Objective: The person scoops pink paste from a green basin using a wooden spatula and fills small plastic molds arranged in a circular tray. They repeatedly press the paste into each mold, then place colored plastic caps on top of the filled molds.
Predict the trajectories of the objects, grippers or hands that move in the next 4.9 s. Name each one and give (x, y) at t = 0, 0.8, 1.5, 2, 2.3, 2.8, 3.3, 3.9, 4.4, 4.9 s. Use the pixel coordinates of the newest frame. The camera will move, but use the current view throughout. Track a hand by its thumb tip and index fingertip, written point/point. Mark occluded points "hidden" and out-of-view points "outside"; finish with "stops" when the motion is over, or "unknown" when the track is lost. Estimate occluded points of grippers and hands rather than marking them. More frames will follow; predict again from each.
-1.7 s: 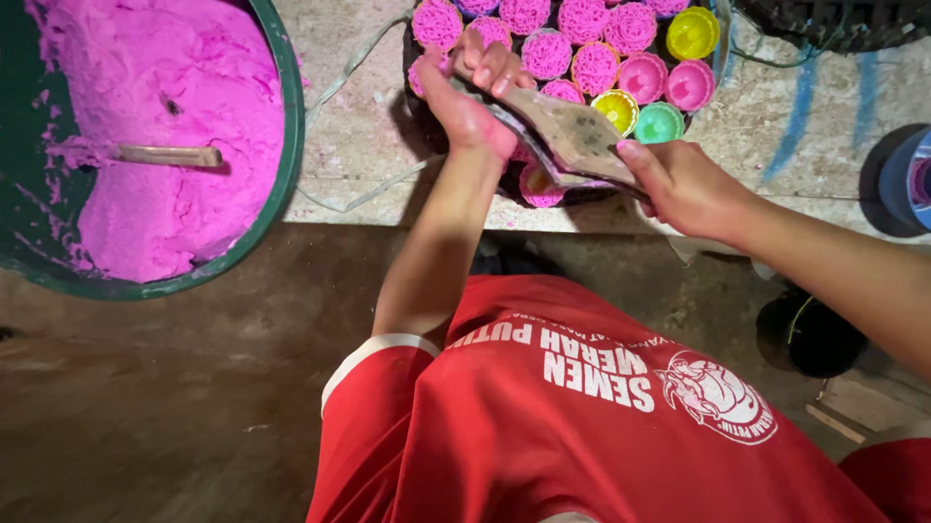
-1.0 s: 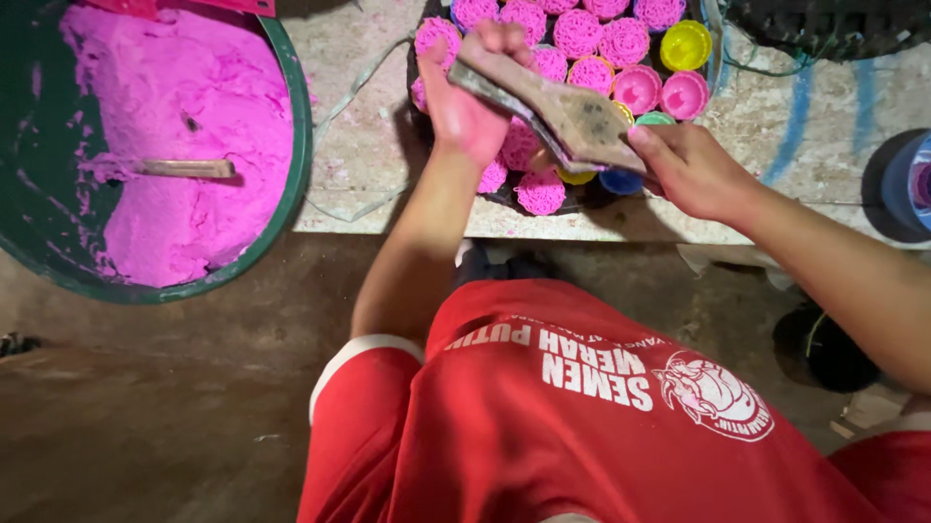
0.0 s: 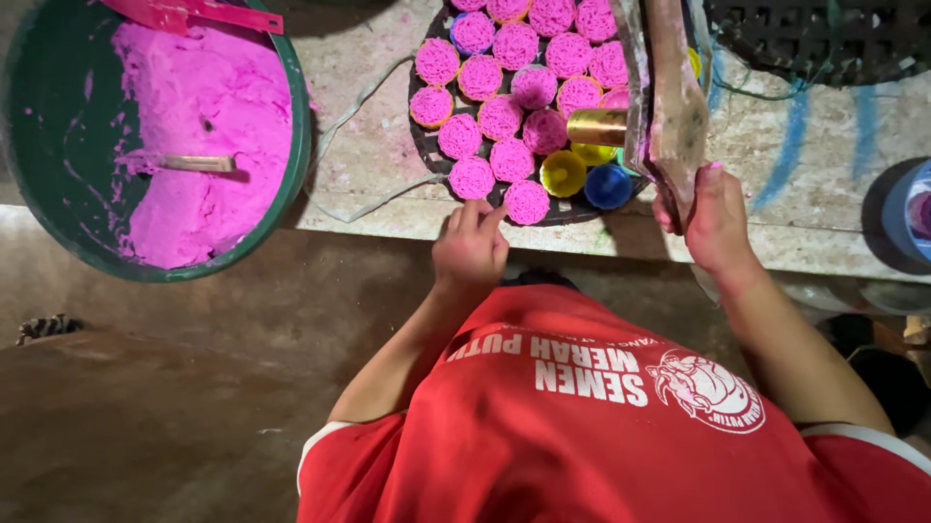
wooden dough press with brass nozzle: (663, 123) (321, 493) outside outside outside outside (28, 196) outside (21, 184) outside
long wooden spatula: (186, 163) (186, 163) (186, 163) (197, 63) (232, 71) (242, 127) (223, 105) (167, 102) (157, 109) (150, 104)
left hand: (498, 231)/(507, 204) (291, 467)/(305, 444) outside/(20, 267) outside outside outside (70, 199)/(32, 147) (12, 182)/outside (39, 195)/outside outside
right hand: (718, 163)/(659, 186) outside/(373, 448) outside (99, 84)/(109, 74) (179, 85)/(142, 70) (140, 148)/(124, 141) (20, 173)/outside outside outside outside

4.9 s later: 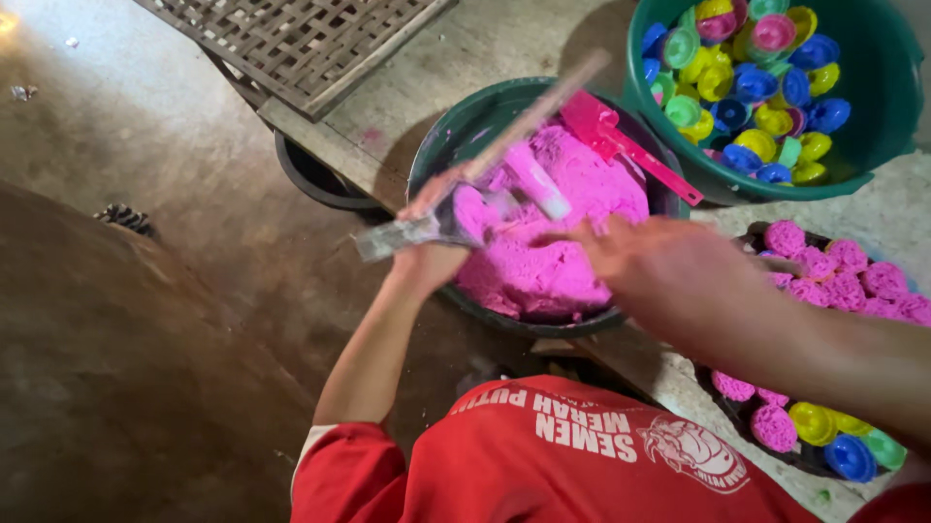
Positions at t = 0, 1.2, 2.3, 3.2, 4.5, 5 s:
wooden dough press with brass nozzle: (468, 206) (466, 163) (850, 490) outside outside outside
long wooden spatula: (640, 244) (547, 203) (498, 235) stops
left hand: (490, 218)/(463, 166) (491, 183)/(453, 126) (764, 494)/(764, 439) outside (876, 324)/(908, 339) (897, 318)/(927, 332)
right hand: (624, 264)/(573, 216) (583, 234)/(569, 195) outside outside outside outside

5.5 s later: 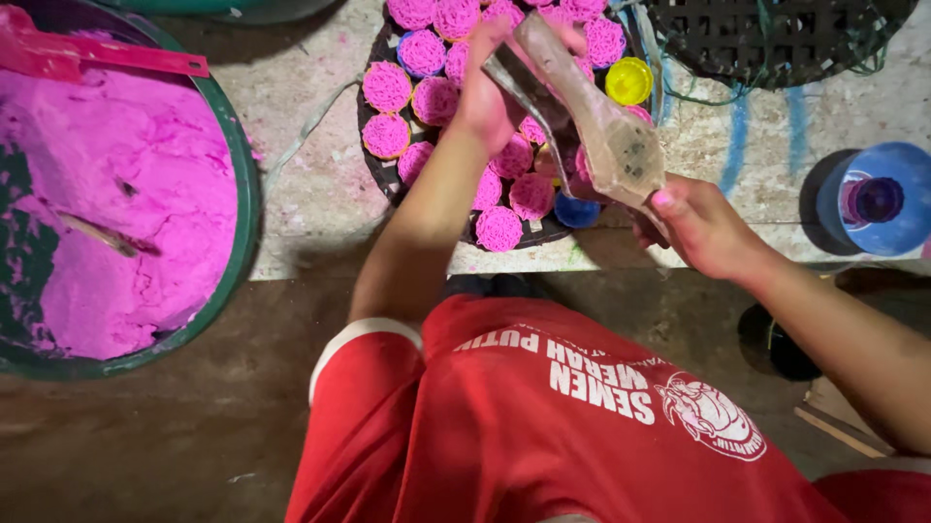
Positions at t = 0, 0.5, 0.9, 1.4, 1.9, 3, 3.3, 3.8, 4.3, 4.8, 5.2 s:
wooden dough press with brass nozzle: (614, 154) (641, 135) (664, 136) (717, 128) (699, 152) (580, 134) (593, 121) (595, 116) (607, 108) (678, 93) (639, 359)
left hand: (522, 36)/(564, 45) (493, 202)/(516, 171) (498, 203)/(518, 167) (550, 158)/(551, 156) (582, 114)/(593, 107) (472, 29)/(488, 51) (485, 13)/(499, 37) (494, 0)/(507, 25) (501, 8)/(544, 25) (508, 153)/(537, 119) (622, 380)/(638, 338)
right hand: (665, 188)/(637, 212) (688, 185)/(643, 192) (717, 186)/(655, 194) (786, 197)/(694, 183) (753, 203)/(670, 187) (619, 163)/(618, 192) (628, 148)/(637, 169) (637, 139)/(641, 174) (647, 141)/(650, 174) (710, 137)/(674, 154) (715, 425)/(762, 327)

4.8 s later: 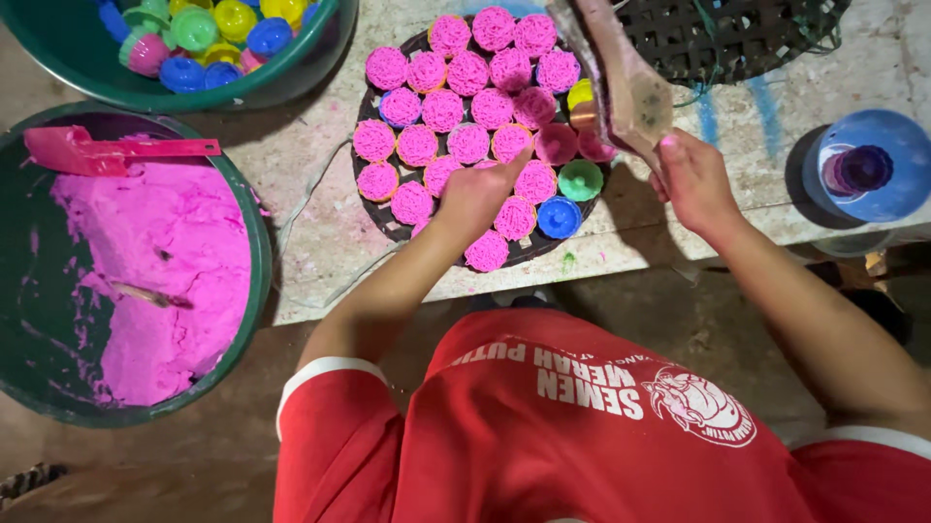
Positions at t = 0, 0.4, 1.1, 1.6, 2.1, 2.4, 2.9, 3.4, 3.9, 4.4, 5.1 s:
wooden dough press with brass nozzle: (633, 102) (589, 326) (451, 495) (82, 377) outside outside outside outside outside outside (14, 364)
long wooden spatula: (140, 293) (140, 293) (140, 293) (132, 268) (123, 243) (136, 289) (182, 347) (79, 236) (40, 270) (67, 241) (63, 268)
left hand: (500, 182)/(520, 148) (586, 353)/(592, 311) (365, 512)/(399, 479) (151, 397)/(158, 382) outside (12, 395)/outside (1, 399)/outside (10, 387)/outside (28, 382)/outside (16, 380)/outside (73, 370)/(8, 348)
right hand: (668, 134)/(646, 156) (661, 375)/(684, 278) outside/(643, 446) outside (133, 253)/(134, 240) (129, 300)/(140, 290) (154, 369)/(138, 364) (35, 291)/(38, 268) outside (28, 324)/(6, 321) outside

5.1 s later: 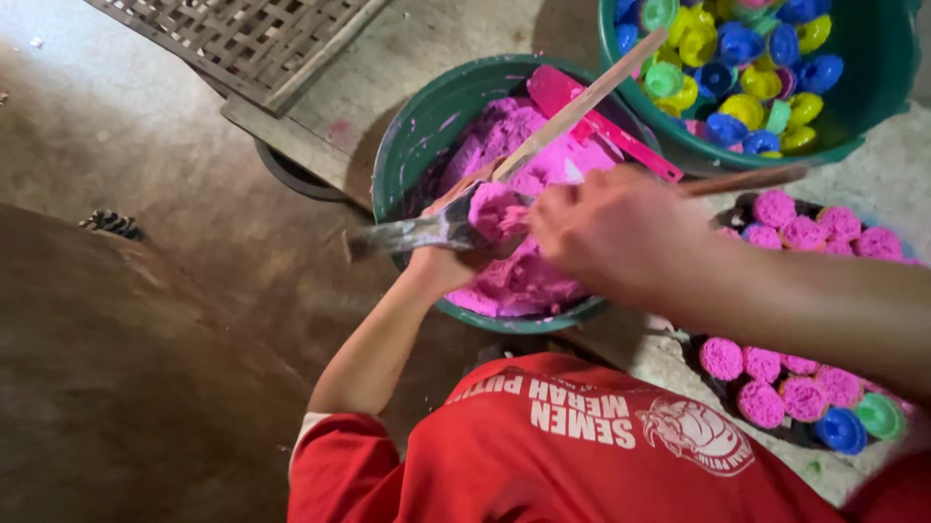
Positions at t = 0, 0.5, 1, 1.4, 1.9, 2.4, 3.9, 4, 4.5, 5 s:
wooden dough press with brass nozzle: (492, 206) (456, 201) (414, 180) (402, 167) (439, 161) (336, 93) outside outside outside outside
long wooden spatula: (655, 196) (689, 182) (535, 192) (549, 211) (542, 168) (520, 223) (725, 262) stops
left hand: (512, 241)/(505, 195) (467, 206)/(448, 148) (449, 183)/(406, 135) (437, 174)/(417, 152) (463, 177)/(439, 140) (391, 131)/(389, 110) outside outside (900, 316)/(920, 320) (901, 302)/(921, 314)
right hand: (583, 234)/(577, 218) (638, 221)/(621, 205) (549, 211)/(548, 206) (573, 229)/(570, 234) (565, 205)/(546, 167) (568, 258)/(536, 215) outside outside outside outside

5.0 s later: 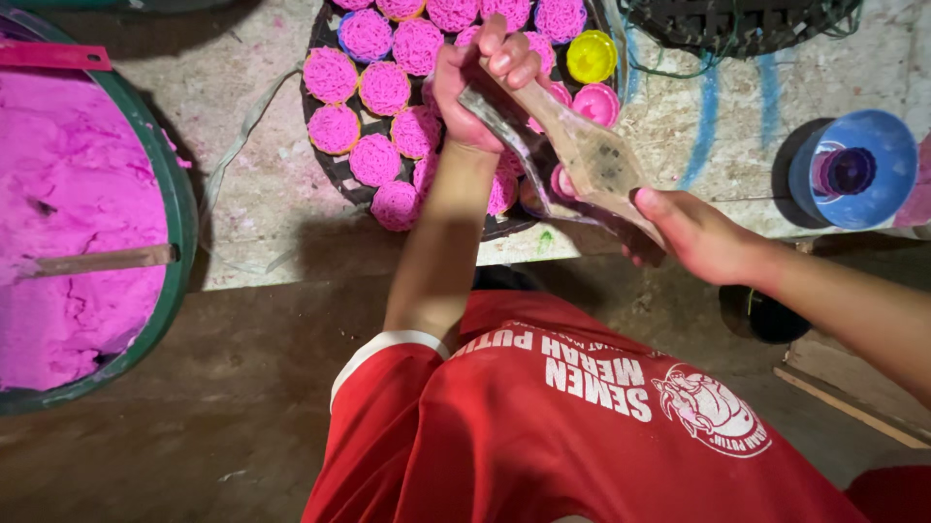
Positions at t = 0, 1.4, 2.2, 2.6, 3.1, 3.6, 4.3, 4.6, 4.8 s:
wooden dough press with brass nozzle: (591, 167) (629, 140) (617, 109) (585, 85) (575, 81) (571, 69) (609, 53) (637, 44) (695, 46)
left hand: (465, 50)/(483, 57) (536, 93)/(554, 100) outside outside outside outside outside (547, 93)/(540, 47) (493, 130)/(538, 87)
right hand: (647, 192)/(625, 240) (684, 172)/(651, 201) (670, 118)/(642, 177) (633, 98)/(631, 148) (622, 100)/(625, 153) (619, 84)/(623, 135) (665, 80)/(647, 128) (685, 83)/(656, 124) (730, 89)/(686, 134)

